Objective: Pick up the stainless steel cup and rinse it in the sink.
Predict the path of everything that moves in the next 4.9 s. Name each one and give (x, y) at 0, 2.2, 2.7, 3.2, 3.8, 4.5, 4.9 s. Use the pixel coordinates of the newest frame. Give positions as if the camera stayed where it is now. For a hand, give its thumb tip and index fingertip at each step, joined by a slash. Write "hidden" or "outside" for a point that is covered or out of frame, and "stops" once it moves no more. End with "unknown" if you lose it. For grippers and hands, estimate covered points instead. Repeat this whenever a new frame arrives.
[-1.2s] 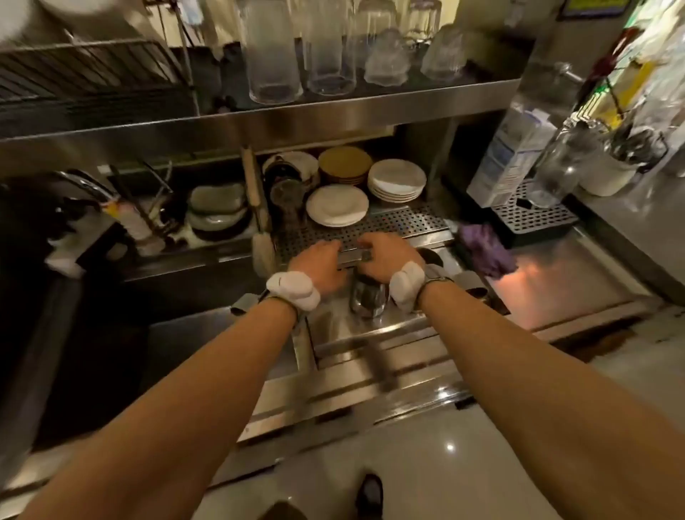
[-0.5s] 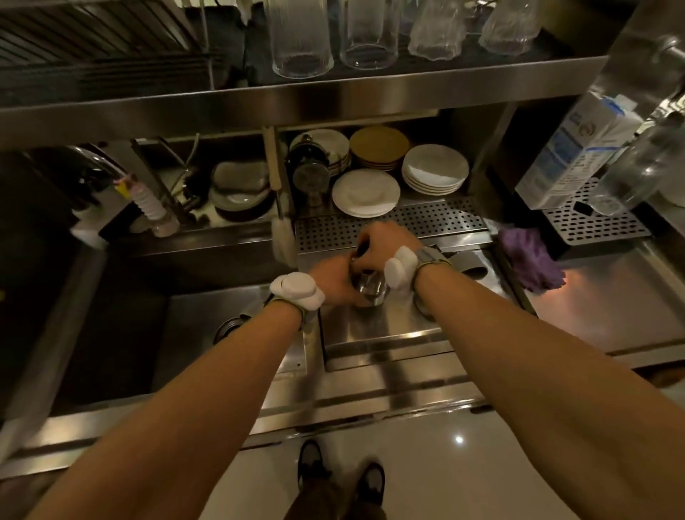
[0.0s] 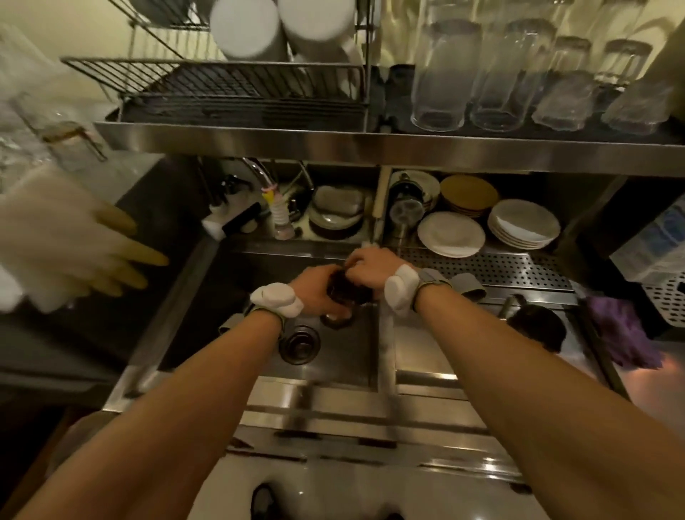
stainless steel cup with handle: (347, 289) (292, 261) (287, 260) (293, 259) (284, 267) stops
right hand: (345, 273)/(345, 268) (301, 257)/(307, 272) (300, 255)/(306, 269) (305, 255)/(310, 270) (300, 265)/(304, 273) stops

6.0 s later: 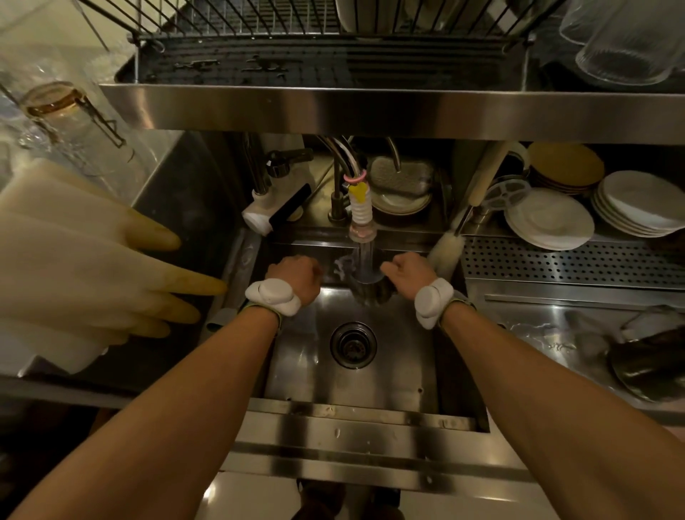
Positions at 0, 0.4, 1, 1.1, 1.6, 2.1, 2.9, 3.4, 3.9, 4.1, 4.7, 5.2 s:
stainless steel cup with handle: (368, 282) (361, 279) (374, 277) (388, 277) (402, 249) (364, 289) (353, 274) (355, 275) (359, 276) (368, 272) (390, 281) (402, 250)
right hand: (379, 265)/(393, 280) (376, 265)/(391, 279) (381, 276)/(400, 282) (385, 275)/(401, 276) (398, 267)/(402, 257) (372, 266)/(381, 283) (369, 260)/(378, 274) (371, 260)/(382, 276) (374, 258)/(386, 274) (379, 259)/(389, 276) (395, 278)/(411, 277) (395, 263)/(405, 253)

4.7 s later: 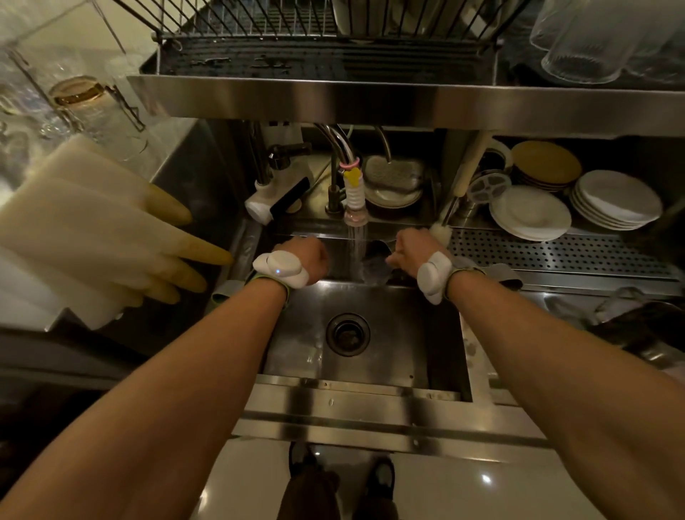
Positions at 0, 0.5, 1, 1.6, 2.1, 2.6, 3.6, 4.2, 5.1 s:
stainless steel cup with handle: (381, 263) (393, 234) (352, 272) (357, 257) (351, 260) (351, 250) (335, 251) (330, 248) (352, 258)
left hand: (327, 261)/(325, 264) (325, 263)/(323, 267) (350, 230)/(347, 259) (342, 242)/(344, 257) (335, 250)/(327, 266) (337, 243)/(331, 257) (340, 244)/(326, 241) (326, 242)/(316, 242) (347, 238)/(359, 238)
right hand: (386, 260)/(401, 258) (386, 246)/(395, 237) (358, 256)/(351, 265) (380, 267)/(377, 273) (391, 274)/(382, 279) (393, 271)/(384, 273) (391, 256)/(386, 259) (392, 253)/(387, 256) (400, 277)/(396, 284)

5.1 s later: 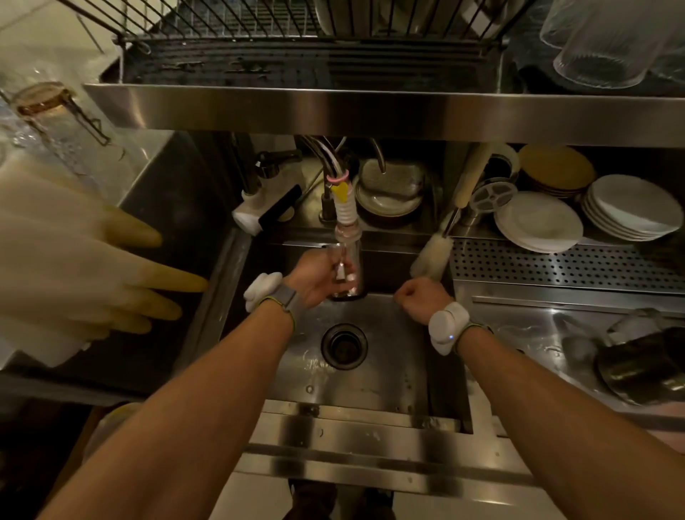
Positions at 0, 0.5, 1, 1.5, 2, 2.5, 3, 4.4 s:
stainless steel cup with handle: (346, 274) (352, 260) (345, 265) (352, 283) (336, 272) (351, 266) (356, 276) (351, 267)
left hand: (341, 253)/(353, 254) (342, 253)/(338, 279) (335, 258)/(333, 276) (338, 266)/(328, 289) (325, 258)/(315, 281) (342, 251)/(328, 272) (344, 262)/(328, 282) (322, 262)/(314, 268)
right hand: (398, 294)/(395, 300) (395, 287)/(391, 294) (389, 290)/(387, 295) (394, 298)/(391, 302) (392, 303)/(390, 314) (395, 304)/(390, 312) (404, 301)/(401, 310) (340, 297)/(365, 255)

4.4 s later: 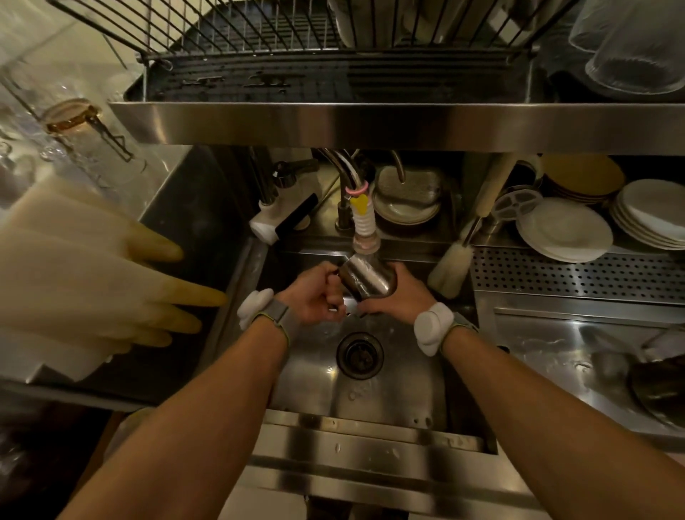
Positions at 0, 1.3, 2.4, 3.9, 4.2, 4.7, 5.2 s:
stainless steel cup with handle: (367, 278) (365, 275) (362, 284) (363, 297) (364, 283) stops
left hand: (337, 273)/(330, 280) (366, 254)/(367, 268) (325, 255)/(327, 268) (367, 269)/(361, 279) (355, 245)/(361, 272) (349, 250)/(364, 262) (361, 251)/(343, 267)
right hand: (356, 309)/(381, 265) (356, 298)/(377, 258) (344, 308)/(368, 269) (370, 268)/(361, 288) (365, 259)/(366, 275) (350, 269)/(372, 276) (365, 264)/(364, 282)

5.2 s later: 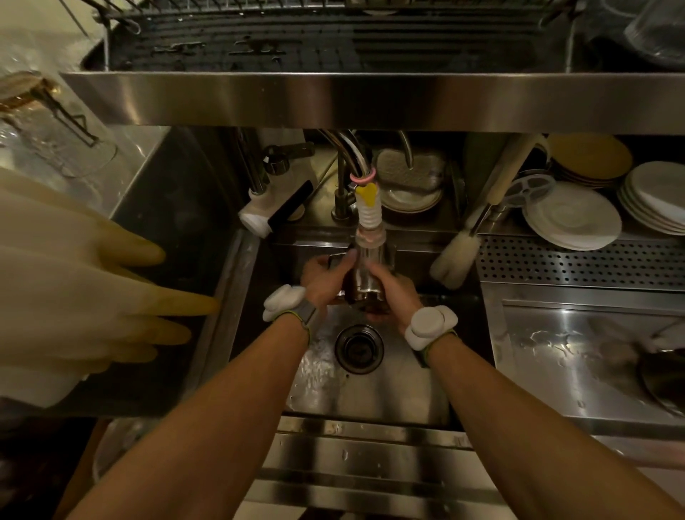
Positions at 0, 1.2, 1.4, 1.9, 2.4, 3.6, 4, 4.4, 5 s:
stainless steel cup with handle: (370, 279) (374, 280) (373, 271) (368, 273) (363, 296) (370, 289) (365, 279) (376, 272) (374, 278)
left hand: (363, 244)/(342, 260) (345, 244)/(346, 265) (375, 266)/(359, 279) (371, 256)/(354, 280) (358, 250)/(360, 277) (360, 246)/(364, 270) (343, 244)/(354, 268) (352, 245)/(365, 259) (365, 258)/(361, 257)
right hand: (368, 258)/(365, 276) (354, 283)/(380, 249) (355, 296)/(376, 247) (349, 299)/(368, 254) (352, 289)/(378, 267) (351, 258)/(383, 258) (346, 282)/(372, 259) (351, 275)/(389, 256) (383, 251)/(372, 270)

